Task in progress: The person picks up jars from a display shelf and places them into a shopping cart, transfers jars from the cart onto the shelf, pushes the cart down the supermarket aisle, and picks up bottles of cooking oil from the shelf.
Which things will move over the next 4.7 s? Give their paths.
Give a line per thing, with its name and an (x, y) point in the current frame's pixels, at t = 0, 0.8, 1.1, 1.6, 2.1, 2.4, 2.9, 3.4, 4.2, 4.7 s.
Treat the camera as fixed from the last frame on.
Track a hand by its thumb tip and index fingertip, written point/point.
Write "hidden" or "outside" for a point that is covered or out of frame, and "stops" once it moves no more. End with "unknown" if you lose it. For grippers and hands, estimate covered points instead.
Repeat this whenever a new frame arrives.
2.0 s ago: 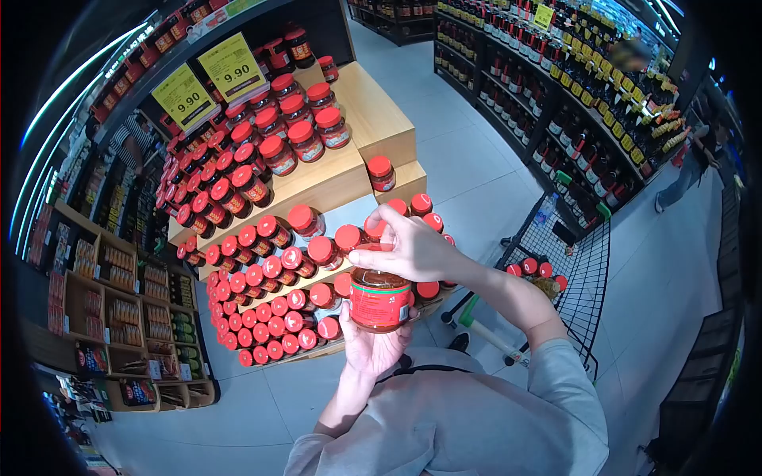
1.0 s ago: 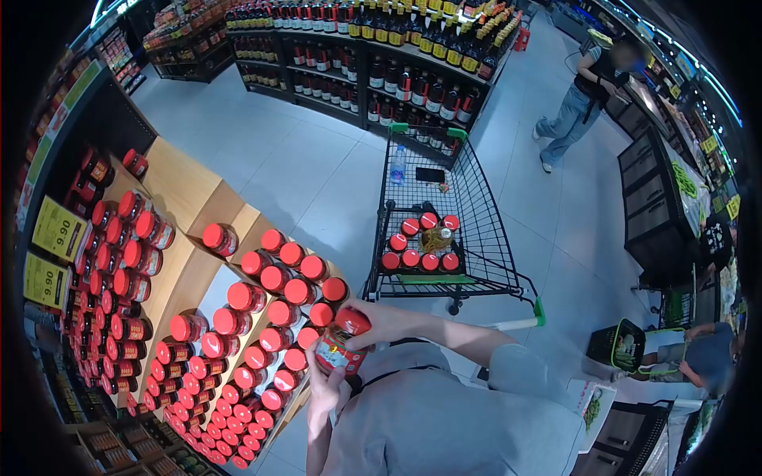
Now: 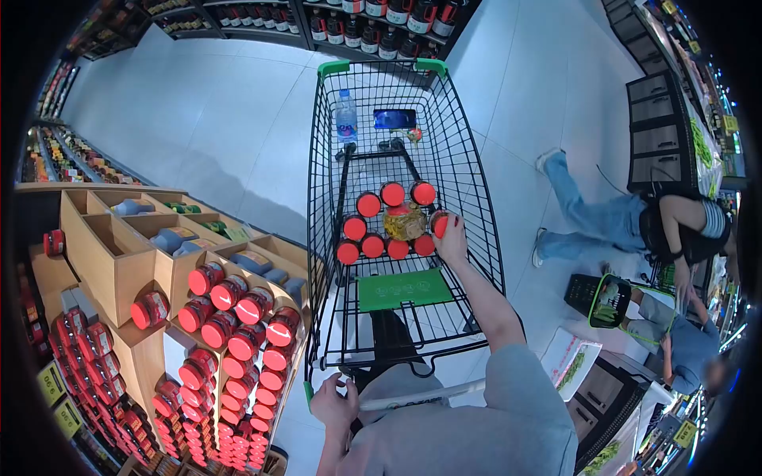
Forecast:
wide red-lidded chili paste jar: (167, 396) (167, 396) (167, 396) (167, 396) (167, 397) (159, 410) outside outside stops
black and green wire shopping cart: (393, 208) (385, 218) (339, 288) (340, 336) stops
left hand: (347, 381)/(340, 377) (349, 383)/(340, 377) (340, 399)/(332, 390) (285, 461)/(276, 450) outside/(266, 472) outside/(261, 473) outside outside outside outside
right hand: (436, 236)/(450, 214) (432, 236)/(439, 225) (439, 234)/(446, 222) (217, 414)/(208, 405) (172, 415)/(156, 397) (162, 429)/(149, 409) outside outside outside outside

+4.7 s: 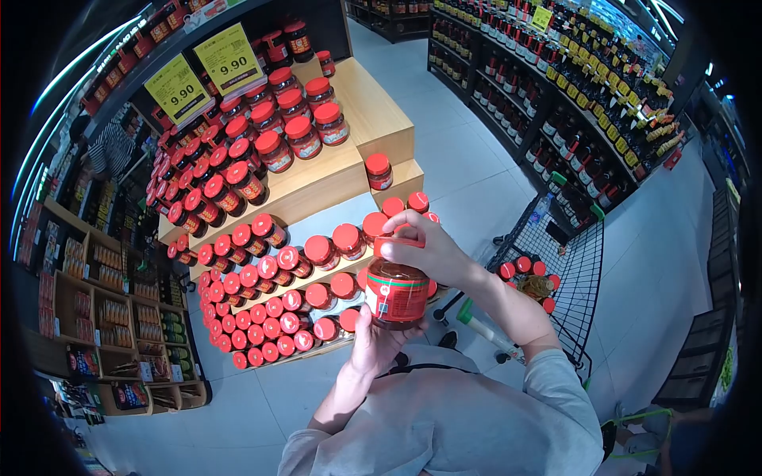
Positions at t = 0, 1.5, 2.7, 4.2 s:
wide red-lidded chili paste jar: (398, 283) (403, 301) (400, 300) (407, 304)
left hand: (353, 301)/(408, 290) (367, 324)/(412, 307) (372, 327)/(405, 302) (355, 304)/(408, 302)
right hand: (383, 250)/(384, 233) (390, 267)/(387, 244) (388, 268)/(382, 244) (402, 304)/(397, 259)

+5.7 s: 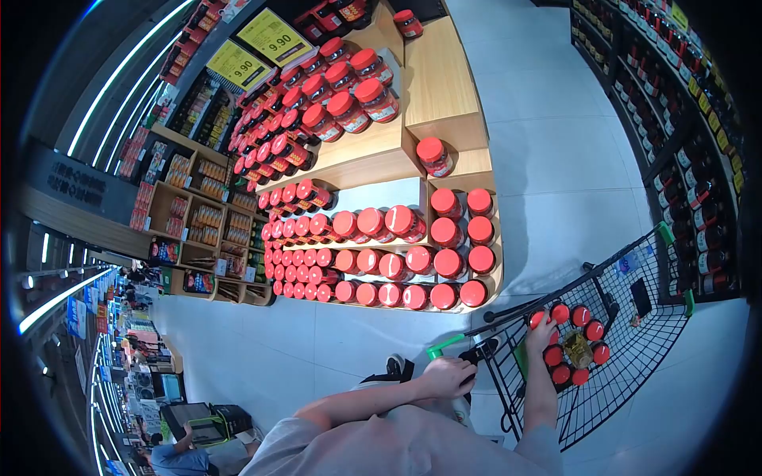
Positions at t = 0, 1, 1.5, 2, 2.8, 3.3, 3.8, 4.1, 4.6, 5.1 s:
wide red-lidded chili paste jar: (541, 322) (523, 324) stops
tall dark chili sauce jar: (292, 151) (292, 151) (292, 151) (292, 151) (292, 151) (293, 152) (259, 175) (259, 256) (271, 286) (267, 290)
black and green wire shopping cart: (586, 339) (556, 354) (561, 355) (560, 361) (564, 347) (567, 346) stops
left hand: (472, 382)/(472, 373) (431, 393)/(444, 373) (420, 396)/(443, 377) (411, 400)/(425, 384) (329, 285)/(334, 274) (289, 161)/(279, 135) (244, 181)/(247, 155) (236, 254)/(248, 231) (247, 271)/(266, 253) (247, 292)/(262, 268)
right hand: (531, 330)/(548, 309) (486, 396)/(495, 393) (466, 405)/(471, 415) (453, 411)/(460, 419) (447, 401)/(448, 413) (448, 399)/(449, 409) (397, 378)/(406, 382) (260, 291)/(272, 268) (259, 311)/(263, 292) (255, 315)/(263, 298)

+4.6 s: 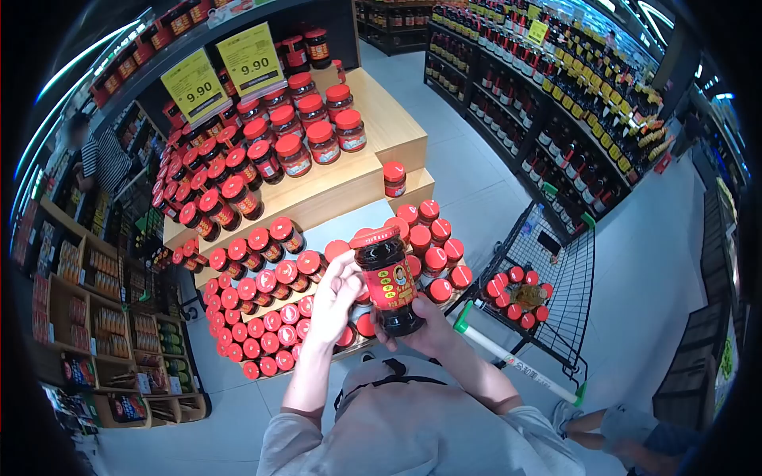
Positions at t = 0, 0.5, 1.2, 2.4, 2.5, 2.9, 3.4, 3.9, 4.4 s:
tall dark chili sauce jar: (388, 283) (390, 287) (372, 292) (424, 347) (449, 366) (549, 336) (529, 252) (507, 259) (511, 258)
left hand: (357, 275)/(363, 251) (372, 298)/(366, 269) (389, 321)/(374, 280) (408, 378)/(434, 344) (426, 388)/(455, 366) (522, 336)/(526, 329) (503, 327)/(495, 326) (499, 329)/(496, 327) (509, 326)/(503, 326)
right hand: (421, 296)/(376, 299) (418, 305)/(381, 306) (375, 330)/(390, 282) (446, 380)/(464, 315) (456, 390)/(471, 329) (546, 349)/(562, 316) (524, 255)/(535, 241) (505, 264)/(510, 250) (524, 262)/(534, 251)

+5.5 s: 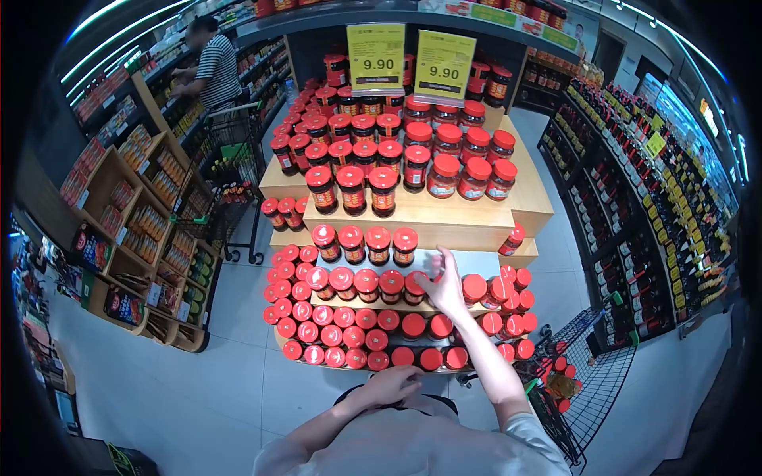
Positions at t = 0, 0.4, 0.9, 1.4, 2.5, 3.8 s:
tall dark chili sauce jar: (382, 192) (382, 191) (439, 266) (540, 353) (597, 397) (587, 407)
left hand: (419, 386)/(421, 374) (363, 373)/(363, 364) (391, 322)/(407, 316) (513, 359)/(531, 361) (576, 395)/(586, 409) (570, 415)/(570, 400)
right hand: (416, 279)/(439, 248) (369, 201)/(385, 182) (428, 273)/(431, 260) (556, 358)/(535, 341) (612, 394)/(596, 382) (595, 427)/(598, 391)

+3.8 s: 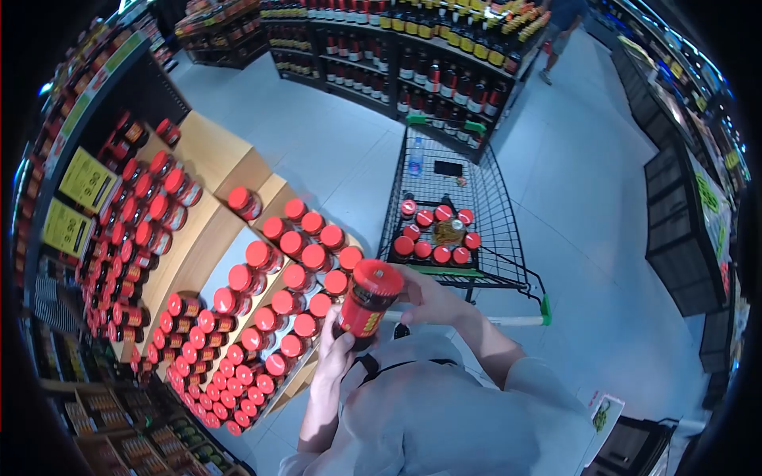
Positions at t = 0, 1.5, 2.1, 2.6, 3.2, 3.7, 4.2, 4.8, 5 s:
tall dark chili sauce jar: (367, 305) (421, 197) stops
tall dark chili sauce jar: (129, 317) (129, 317) (129, 317) (129, 317) (129, 315) (128, 319) (211, 365) (251, 331) (257, 311)
black and green wire shopping cart: (448, 217) (442, 199) (443, 205) (435, 218) (439, 213) (451, 210) stops
left hand: (352, 332)/(354, 307) (405, 294)/(397, 292) (401, 292)/(398, 294) (351, 295)/(341, 284) (142, 308)/(131, 322) (143, 315)/(135, 313) (219, 377)/(251, 361) (255, 357)/(286, 327) (286, 336)/(268, 304)
right hand: (399, 319)/(375, 270) (418, 206)/(420, 190) (416, 210)/(422, 198) (400, 304)/(399, 295) (393, 295)/(403, 289) (374, 302)/(382, 289) (222, 358)/(223, 314) (271, 323)/(262, 267) (280, 310)/(275, 263)

